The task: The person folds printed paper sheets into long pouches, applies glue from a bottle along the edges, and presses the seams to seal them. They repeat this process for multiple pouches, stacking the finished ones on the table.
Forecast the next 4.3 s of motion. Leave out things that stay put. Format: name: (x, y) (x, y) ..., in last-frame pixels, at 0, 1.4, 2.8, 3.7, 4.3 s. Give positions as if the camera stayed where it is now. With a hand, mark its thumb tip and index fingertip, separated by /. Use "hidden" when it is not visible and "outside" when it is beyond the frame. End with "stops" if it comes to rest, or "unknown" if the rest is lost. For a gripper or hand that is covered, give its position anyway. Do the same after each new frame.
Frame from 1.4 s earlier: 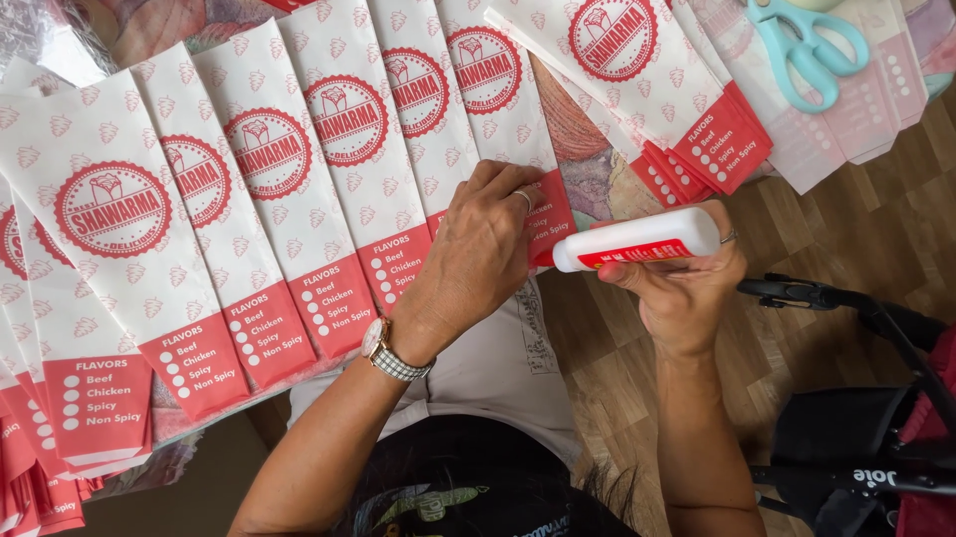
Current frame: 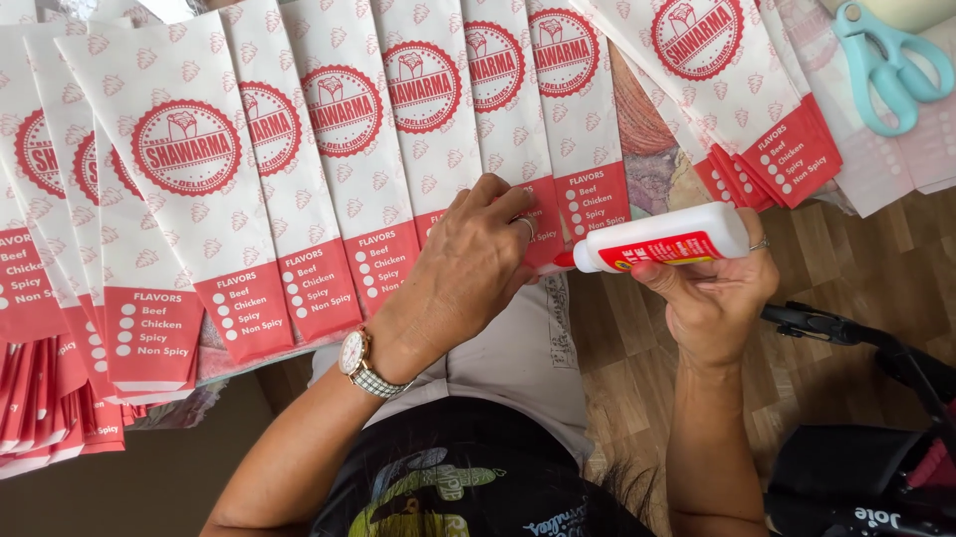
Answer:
white glue bottle with red cap: (657, 240) (616, 245) (601, 245) (561, 262) (613, 259)
left hand: (536, 276)/(510, 259) (519, 236)/(531, 231) (455, 259)/(445, 271) (455, 316)/(453, 261) (453, 284)/(445, 274)
right hand: (635, 262)/(699, 213) (602, 269)/(658, 224) (591, 266)/(636, 235) (540, 285)/(591, 250) (596, 279)/(659, 219)

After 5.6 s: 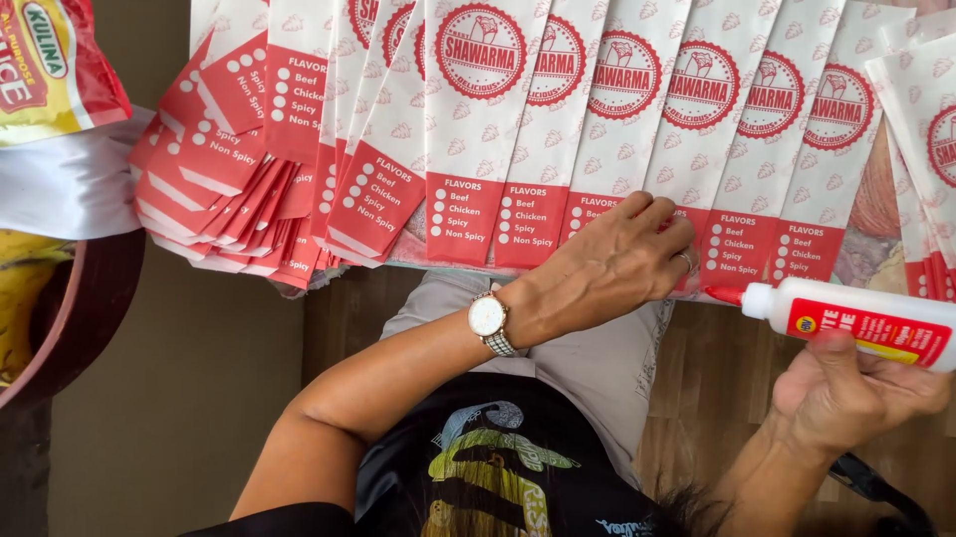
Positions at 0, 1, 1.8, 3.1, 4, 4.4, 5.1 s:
white glue bottle with red cap: (854, 322) (706, 286) (698, 280) (719, 290) (594, 263) (669, 273) (670, 276)
left hand: (666, 246)/(655, 273) (581, 294)/(584, 258) (585, 299)/(604, 243) (572, 241)/(607, 239) (503, 284)/(533, 241) (521, 253)/(528, 243) (484, 248)/(530, 240)
right hand: (822, 317)/(935, 288) (679, 294)/(741, 279) (673, 292)/(731, 282) (696, 303)/(772, 276) (576, 278)/(635, 263) (644, 283)/(710, 266) (651, 285)/(724, 252)

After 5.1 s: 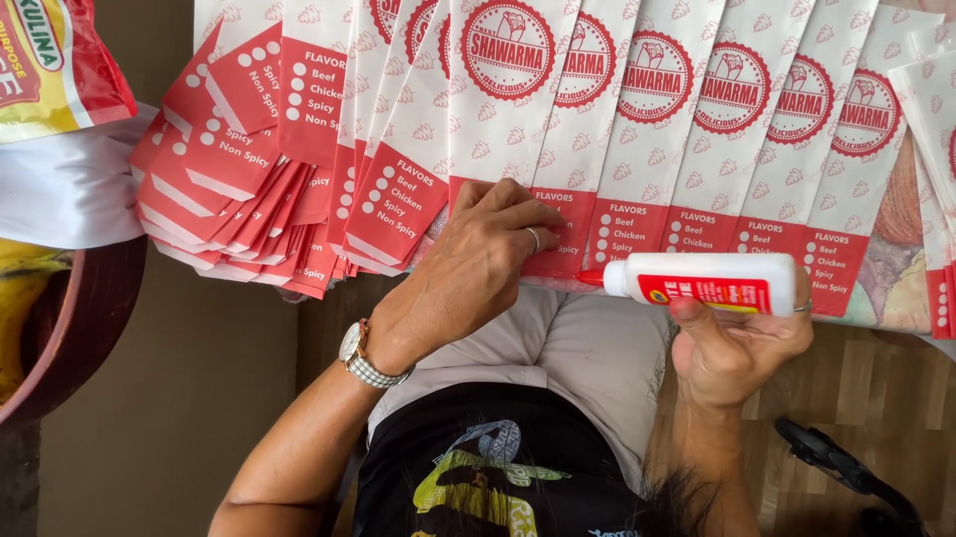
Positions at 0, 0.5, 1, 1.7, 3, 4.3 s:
white glue bottle with red cap: (699, 282) (605, 266) (603, 257) (621, 264) (906, 278) outside
left hand: (509, 253)/(559, 246) (470, 258)/(480, 234) (453, 278)/(477, 233) (469, 252)/(476, 237) (432, 258)/(482, 224) (841, 296)/(830, 290)
right hand: (679, 291)/(756, 258) (581, 281)/(651, 259) (577, 273)/(636, 245) (595, 278)/(666, 253) (928, 278)/(930, 270) (884, 293)/(879, 290)

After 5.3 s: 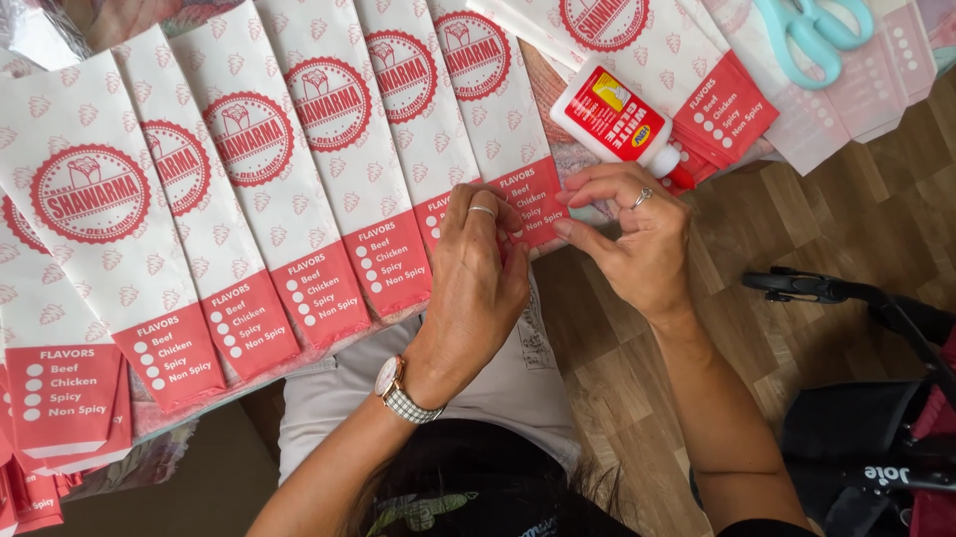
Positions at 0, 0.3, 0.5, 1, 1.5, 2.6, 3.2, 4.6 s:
red and white shawarma pouch: (421, 127) (421, 127) (421, 127) (421, 127) (421, 127) (428, 133) (426, 133) (437, 115)
left hand: (516, 247)/(514, 232) (527, 243)/(522, 225) (527, 244)/(518, 220) (520, 253)/(526, 231) (472, 284)/(482, 258) (456, 275)/(445, 292) (449, 281)/(437, 260) (382, 319)/(380, 295)
right hand: (549, 217)/(570, 205) (549, 218)/(567, 203) (556, 214)/(567, 200) (554, 224)/(567, 202) (569, 206)/(542, 200) (483, 257)/(494, 262) (484, 246)/(489, 246) (484, 240)/(471, 232)

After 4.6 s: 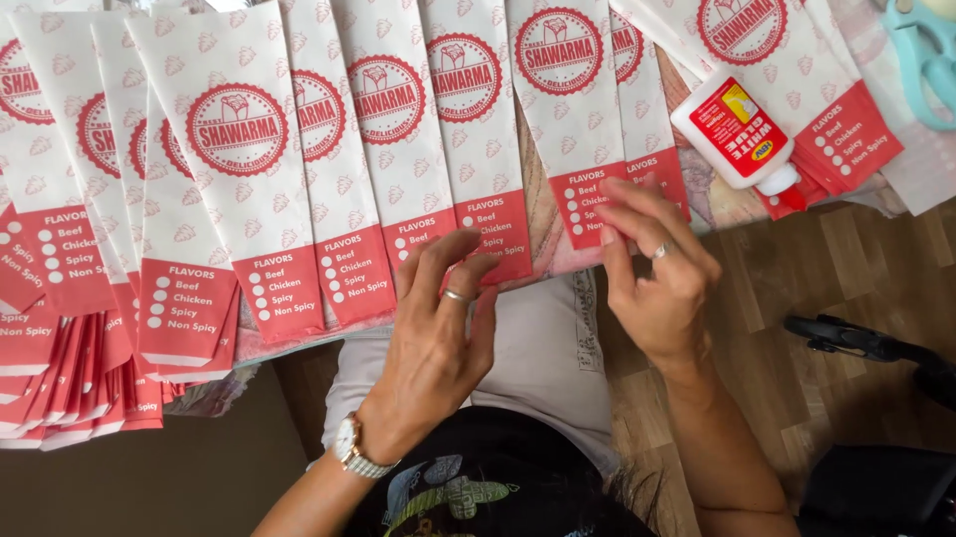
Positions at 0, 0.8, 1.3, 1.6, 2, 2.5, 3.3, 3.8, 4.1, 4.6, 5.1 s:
red and white shawarma pouch: (476, 127) (485, 130) (488, 131) (486, 129) (487, 126) (489, 133) (487, 121) (500, 118) stops
left hand: (487, 283)/(498, 257) (497, 284)/(490, 283) (498, 271)/(486, 283) (496, 272)/(486, 264) (476, 277)/(482, 248) (492, 277)/(487, 250) (466, 308)/(436, 260) (445, 304)/(437, 267) (428, 303)/(426, 290) (426, 296)/(422, 297) (428, 290)/(415, 300)
right hand: (602, 221)/(593, 210) (539, 270)/(533, 268) (530, 258)/(541, 265) (522, 257)/(538, 250) (532, 250)/(535, 245) (531, 256)/(530, 242) (543, 243)/(526, 246) (480, 285)/(472, 275) (468, 289)/(463, 283) (468, 286)/(470, 284) (453, 277)/(465, 282)

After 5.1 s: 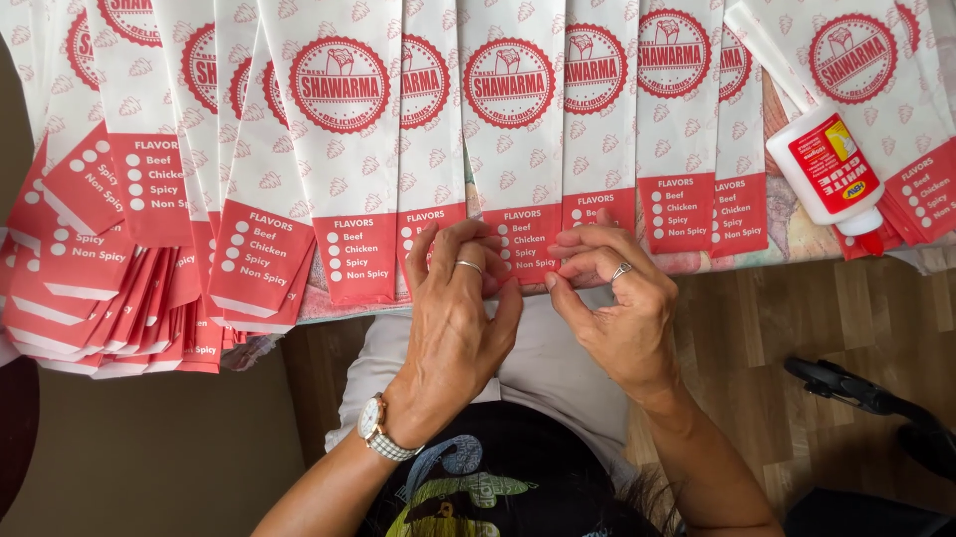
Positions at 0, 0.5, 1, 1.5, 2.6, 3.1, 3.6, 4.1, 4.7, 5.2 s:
red and white shawarma pouch: (430, 140) (430, 140) (430, 140) (430, 140) (451, 142) stops
left hand: (509, 278)/(498, 287) (503, 268)/(506, 268) (496, 273)/(508, 259) (488, 275)/(508, 258) (428, 306)/(427, 286) (422, 312)/(436, 310) (428, 304)/(430, 299) (429, 297)/(424, 290) (429, 286)/(426, 288) (431, 281)/(420, 291)
right hand: (545, 269)/(558, 276) (553, 269)/(553, 263) (545, 261)/(553, 257) (551, 264)/(550, 260) (468, 298)/(465, 284) (487, 300)/(478, 307) (482, 294)/(478, 294) (474, 295)/(476, 288) (475, 281)/(480, 281) (469, 273)/(483, 278)

